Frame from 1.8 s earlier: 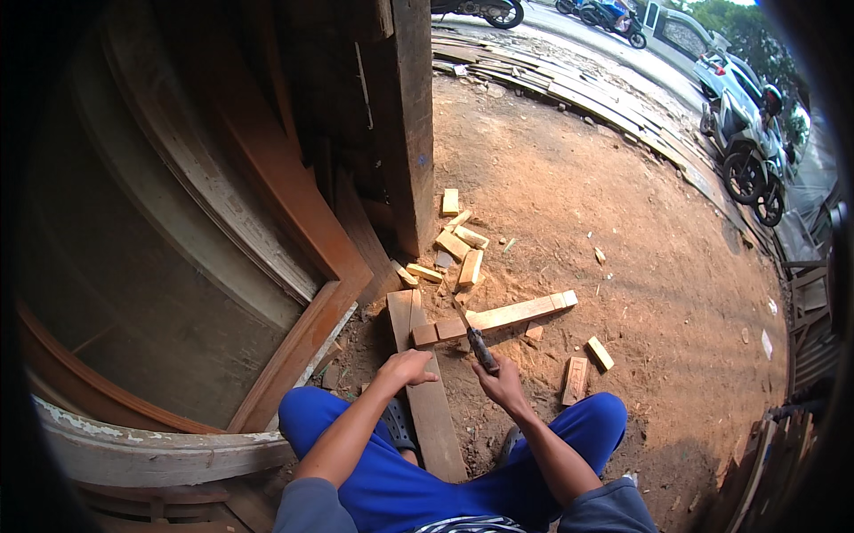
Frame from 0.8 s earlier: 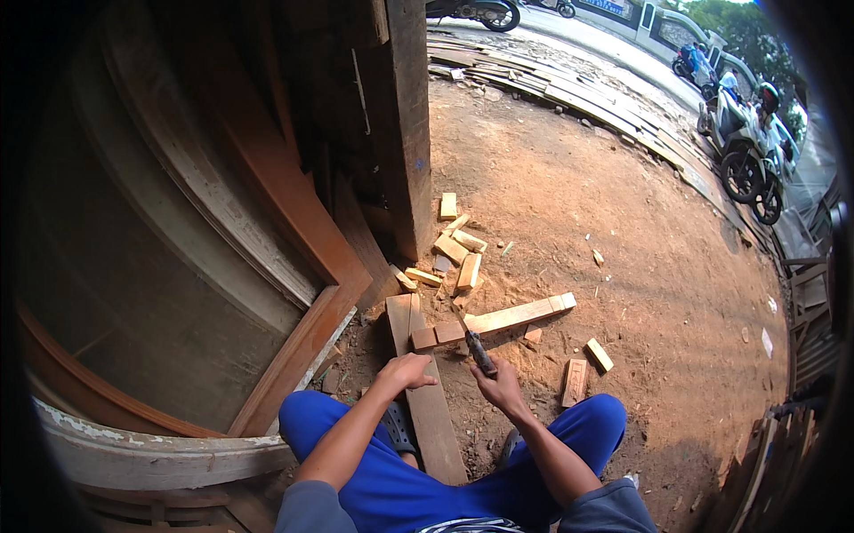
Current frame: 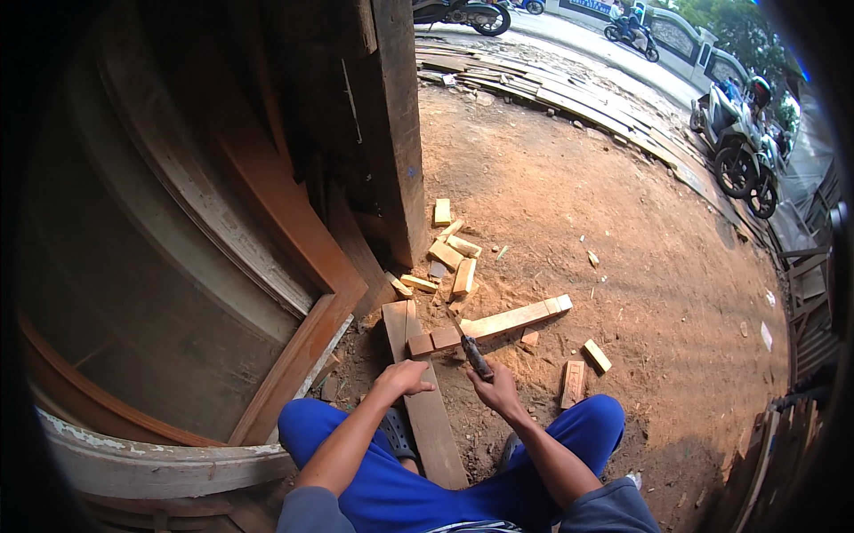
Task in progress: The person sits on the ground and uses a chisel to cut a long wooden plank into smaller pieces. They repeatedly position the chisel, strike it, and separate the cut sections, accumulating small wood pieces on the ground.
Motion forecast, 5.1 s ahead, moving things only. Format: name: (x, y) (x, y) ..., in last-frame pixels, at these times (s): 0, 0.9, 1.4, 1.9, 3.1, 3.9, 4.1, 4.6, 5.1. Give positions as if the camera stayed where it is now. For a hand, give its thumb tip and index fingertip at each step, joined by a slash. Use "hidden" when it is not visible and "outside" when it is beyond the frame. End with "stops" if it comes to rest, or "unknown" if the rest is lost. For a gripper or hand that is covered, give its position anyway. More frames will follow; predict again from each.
hand saw with dark handle: (463, 337) (463, 337) (463, 337) (463, 336) (462, 336) (461, 335) (461, 336) (465, 311) (461, 274)
right hand: (469, 371)/(478, 375) (468, 370)/(477, 375) (468, 371)/(477, 375) (468, 371)/(476, 375) (468, 371)/(474, 371) (467, 372)/(473, 371) (466, 371)/(472, 371) (464, 341)/(472, 351) (452, 303)/(459, 313)

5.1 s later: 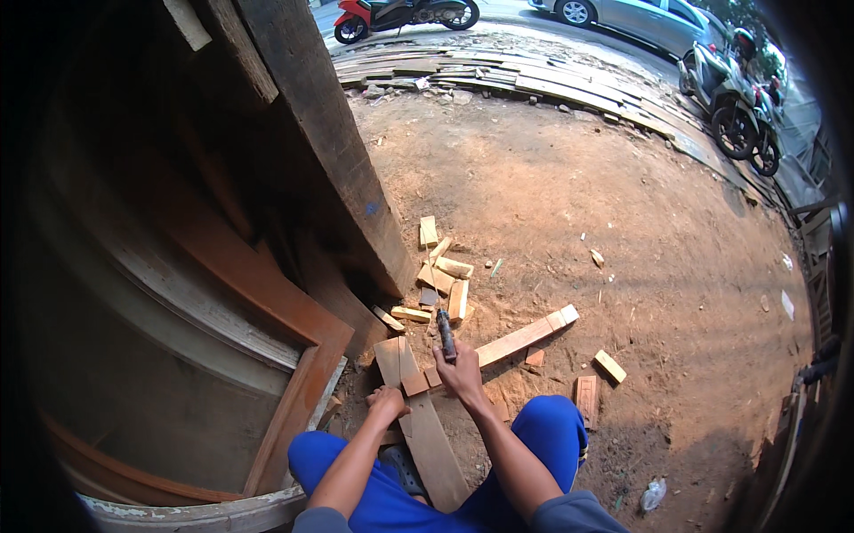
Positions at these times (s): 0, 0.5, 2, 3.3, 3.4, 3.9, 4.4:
hand saw with dark handle: (442, 313) (432, 315) (429, 304) (429, 307) (427, 307) (423, 307) (437, 300)
left hand: (411, 411)/(393, 398) (412, 418)/(394, 407) (415, 397)/(401, 380) (409, 391)/(407, 392) stops

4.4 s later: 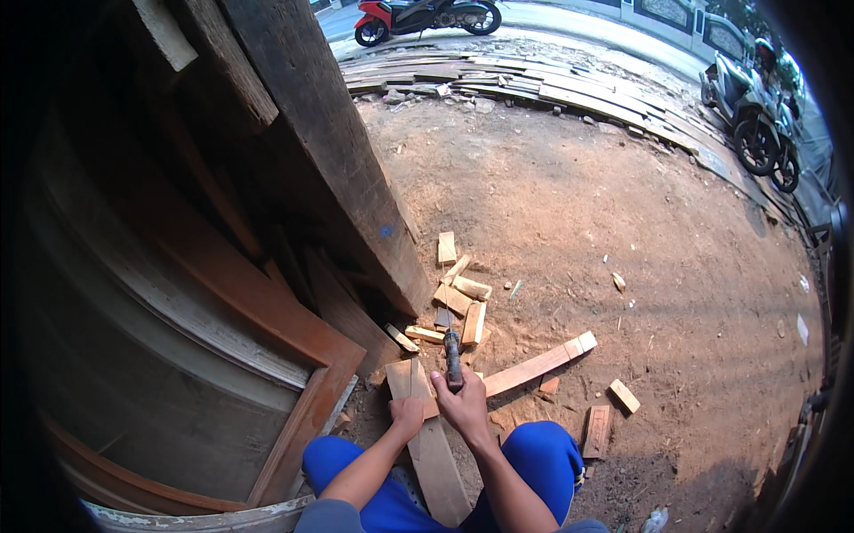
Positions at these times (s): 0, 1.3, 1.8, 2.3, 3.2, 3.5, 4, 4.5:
hand saw with dark handle: (451, 333) (542, 370) (570, 386) (601, 402) (586, 399) (579, 396) (555, 390) (484, 419)
long pale wooden beam with saw cuts: (512, 377) (508, 378) (515, 375) (517, 376) (506, 378) (505, 382) (503, 391) (485, 416)
left hand: (416, 409)/(417, 412) (419, 419)/(412, 415) (416, 418)/(410, 414) (418, 421)/(405, 414) (420, 420)/(410, 415) (424, 417)/(414, 412) (425, 421)/(413, 402) (427, 441)/(414, 427)
right hand: (434, 372)/(447, 387) (543, 400)/(521, 402) (592, 425)/(553, 408) (637, 414)/(605, 405) (616, 397)/(594, 387) (594, 393)/(577, 394) (542, 438)/(550, 452) (485, 465)/(496, 464)

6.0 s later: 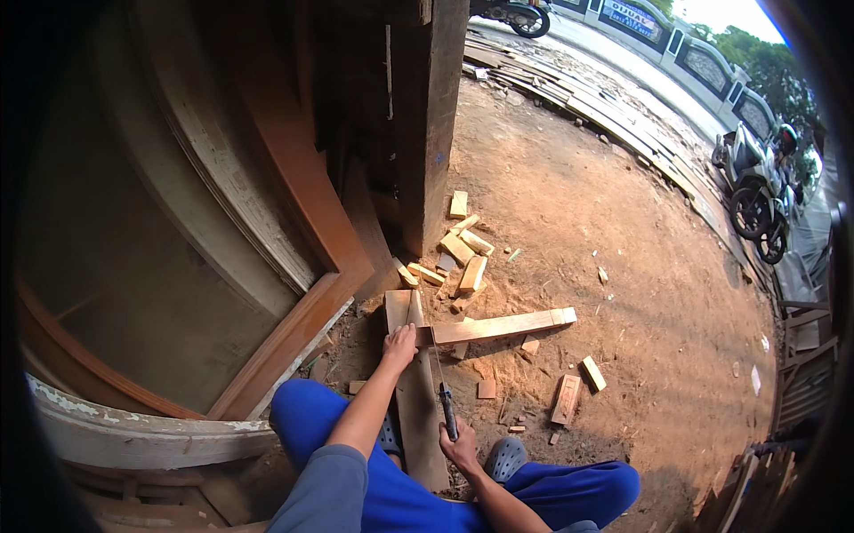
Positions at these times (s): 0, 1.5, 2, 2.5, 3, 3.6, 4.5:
hand saw with dark handle: (443, 386) (445, 377) (447, 372) (444, 358) (445, 376) (446, 383) (449, 384)
right hand: (444, 424)/(452, 428) (445, 416)/(449, 420) (447, 410)/(451, 414) (442, 402)/(447, 408) (443, 411)/(450, 417) stops

